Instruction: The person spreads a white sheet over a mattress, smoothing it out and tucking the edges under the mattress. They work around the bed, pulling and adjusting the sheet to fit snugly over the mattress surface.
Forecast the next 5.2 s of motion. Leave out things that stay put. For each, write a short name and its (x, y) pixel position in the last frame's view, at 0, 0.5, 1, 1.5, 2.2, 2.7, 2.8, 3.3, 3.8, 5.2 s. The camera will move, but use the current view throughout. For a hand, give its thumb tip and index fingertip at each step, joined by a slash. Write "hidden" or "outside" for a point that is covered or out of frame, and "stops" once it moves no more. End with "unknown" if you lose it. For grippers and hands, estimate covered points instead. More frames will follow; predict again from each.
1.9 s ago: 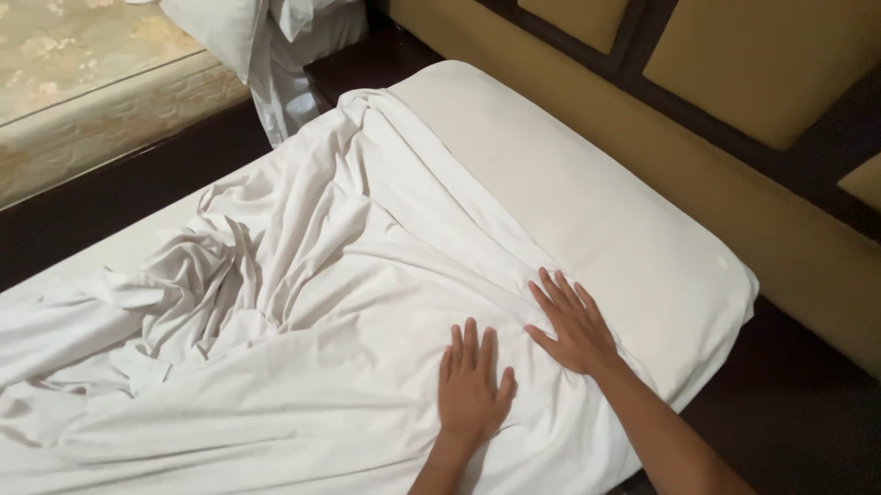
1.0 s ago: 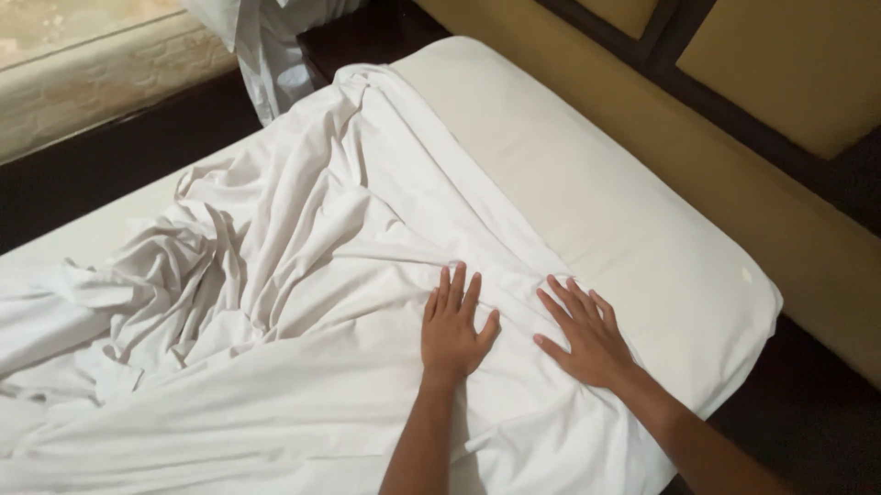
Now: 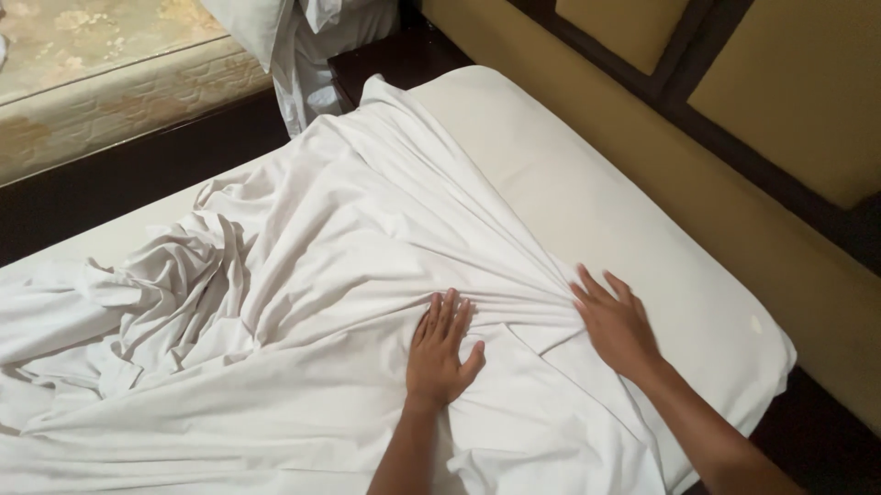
white bed sheet: (324, 330) (325, 341) (318, 368) (350, 347) (326, 368) (329, 375) (324, 378) (287, 410) (205, 412) (196, 399)
left hand: (479, 344)/(465, 299) (482, 344)/(472, 307) (495, 347)/(492, 327) (643, 403)/(639, 384) (479, 350)/(477, 321) (512, 337)/(508, 324) (542, 354)/(537, 340) (415, 356)/(403, 334) (298, 379)/(273, 353) (290, 374)/(260, 339)
right hand: (579, 308)/(572, 287) (556, 341)/(559, 293) (605, 356)/(582, 318) (724, 387)/(716, 349) (572, 364)/(576, 328) (594, 352)/(589, 341) (601, 357)/(596, 342) (490, 349)/(485, 322) (336, 337)/(330, 312) (397, 239)/(400, 230)

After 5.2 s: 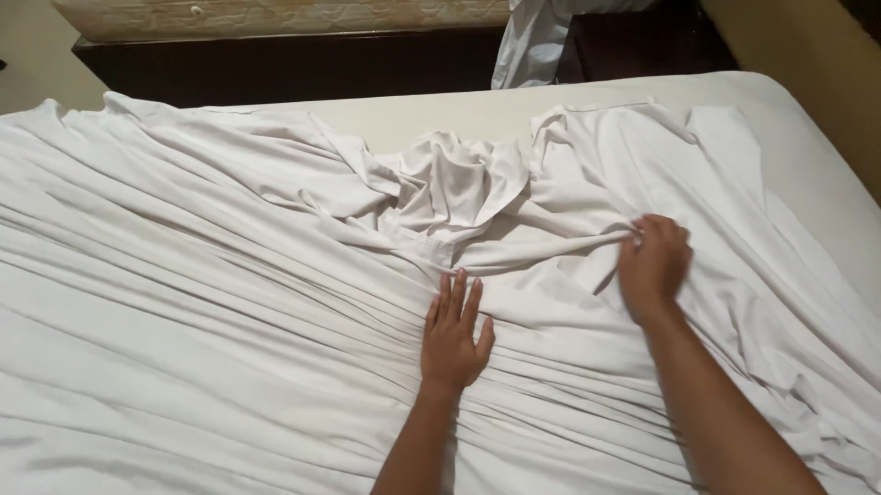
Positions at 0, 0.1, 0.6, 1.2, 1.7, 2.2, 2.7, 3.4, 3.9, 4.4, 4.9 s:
white bed sheet: (399, 302) (402, 303) (399, 304) (402, 301) (396, 296) (405, 301) (424, 320) (410, 362) (462, 359) (506, 355) (524, 381)
left hand: (489, 320)/(477, 277) (490, 320)/(478, 277) (491, 321)/(480, 278) (494, 323)/(483, 281) (495, 323)/(484, 281) (496, 326)/(484, 284) (490, 325)/(489, 303) (492, 404)/(472, 375) (729, 473)/(712, 403) (703, 446)/(734, 410) outside
right hand: (630, 236)/(636, 227) (585, 243)/(595, 216) (530, 263)/(523, 252) (567, 244)/(571, 205) (499, 224)/(493, 207) (518, 253)/(512, 207) (613, 355)/(621, 309) (613, 465)/(599, 436) (787, 439)/(833, 401) (834, 451)/(832, 416) outside

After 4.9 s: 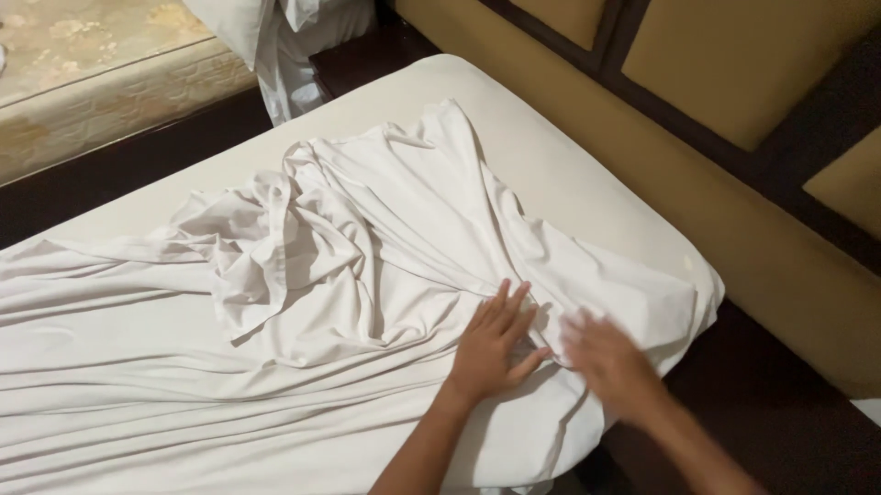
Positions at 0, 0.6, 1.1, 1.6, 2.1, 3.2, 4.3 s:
white bed sheet: (303, 344) (330, 333) (354, 329) (371, 321) (371, 323) (380, 325) (438, 324)
left hand: (543, 351)/(530, 304) (583, 341)/(586, 319) (651, 343)/(623, 311) (642, 309)/(597, 268) (673, 365)/(677, 349) (630, 325)/(636, 304) (775, 381)/(781, 350)
right hand: (570, 358)/(561, 339) (658, 319)/(651, 309) (692, 329)/(694, 307) (654, 312)/(647, 292) (693, 353)/(692, 326) (661, 307)/(665, 274) (832, 366)/(846, 348)

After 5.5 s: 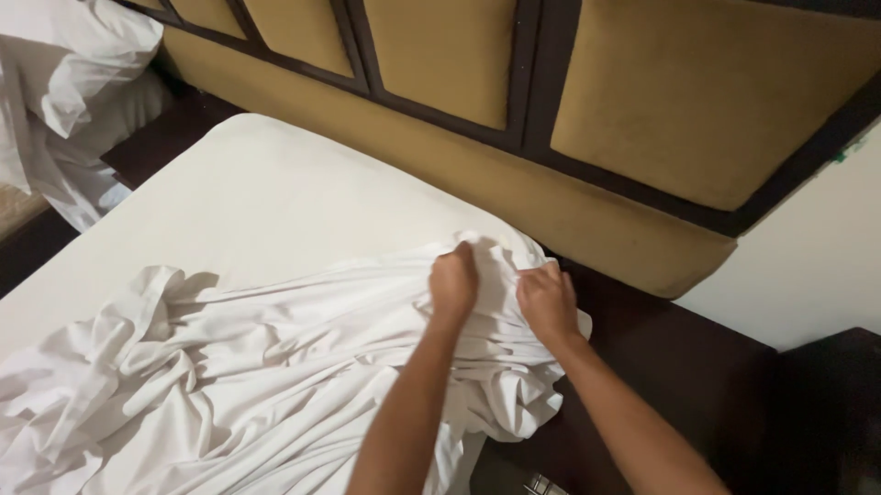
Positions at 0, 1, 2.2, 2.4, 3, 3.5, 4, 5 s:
white bed sheet: (262, 385) (233, 393) (186, 437) (192, 436) (194, 438) (144, 487) outside outside
left hand: (467, 253)/(469, 257) (408, 303)/(389, 265) (363, 343)/(340, 306) (348, 357)/(328, 323) (336, 358)/(323, 322) (320, 424)/(316, 379) outside outside
right hand: (520, 283)/(524, 289) (472, 289)/(477, 265) (373, 329)/(372, 288) (353, 350)/(351, 307) (353, 353)/(349, 309) (326, 428)/(317, 392) outside outside

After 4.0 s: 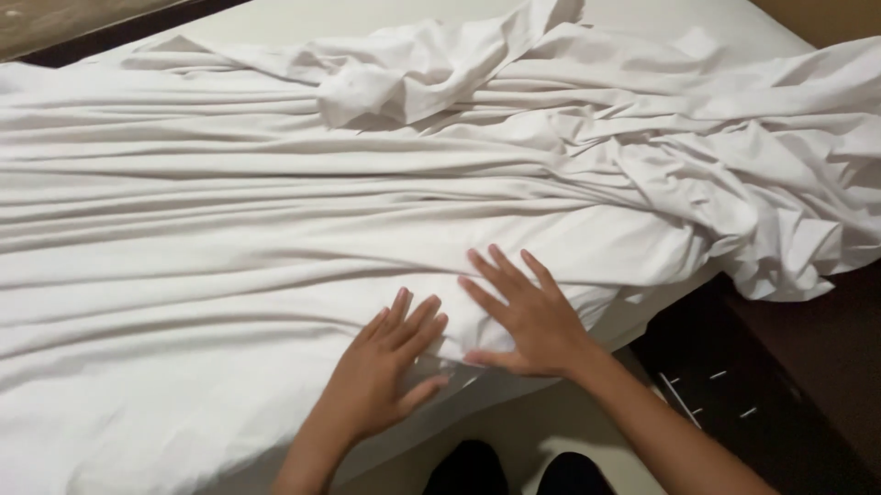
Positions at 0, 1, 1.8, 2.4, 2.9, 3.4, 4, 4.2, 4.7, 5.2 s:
white bed sheet: (372, 206) (296, 262) (261, 271) (244, 274) (236, 282) (231, 283) (215, 299) (226, 293) (226, 298) (219, 305)
left hand: (441, 377)/(442, 313) (337, 453)/(328, 414) (336, 422)/(300, 341) (333, 405)/(305, 336) (330, 396)/(326, 348) (306, 394)/(288, 389) (275, 400)/(263, 396) (286, 403)/(261, 399) (319, 422)/(285, 371) (313, 409)/(287, 359)
right hand: (468, 347)/(466, 271) (402, 442)/(383, 394) (445, 326)/(454, 278) (450, 323)/(463, 273) (456, 315)/(470, 264) (441, 354)/(438, 310) (443, 366)/(428, 351) (444, 358)/(430, 345) (396, 393)/(381, 372) (371, 413)/(361, 397)

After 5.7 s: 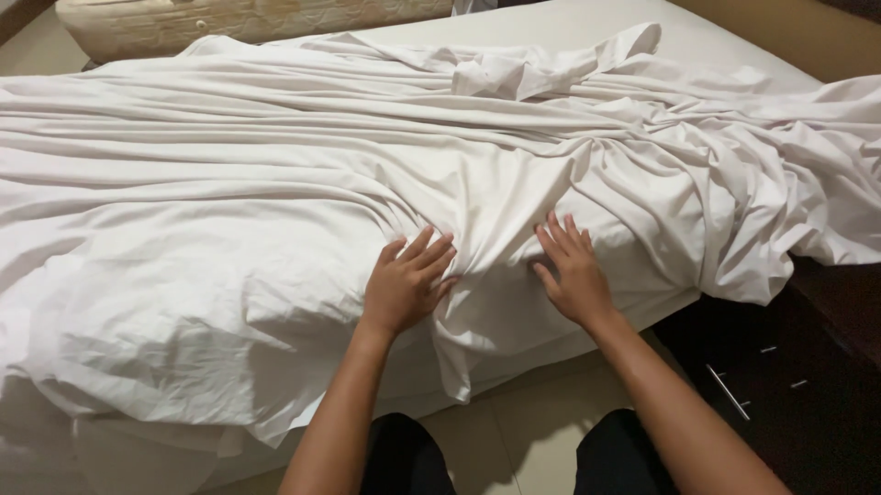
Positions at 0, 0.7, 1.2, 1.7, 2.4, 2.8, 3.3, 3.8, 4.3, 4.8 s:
white bed sheet: (399, 199) (404, 206) (407, 208) (397, 213) (376, 212) (364, 220) (366, 228) (360, 227) (365, 231) (370, 232)
left hand: (453, 282)/(452, 252) (399, 288)/(401, 272) (375, 273)/(379, 266) (397, 298)/(394, 264) (336, 318)/(328, 294) (305, 320)/(309, 304) (144, 405)/(137, 395) (265, 340)/(262, 327) (329, 336)/(302, 308) (242, 362)/(248, 328)
right hand: (536, 267)/(538, 225) (541, 259)/(536, 229) (533, 261)/(526, 243) (418, 352)/(411, 338) (453, 287)/(447, 243) (455, 287)/(446, 244) (462, 290)/(453, 244) stops

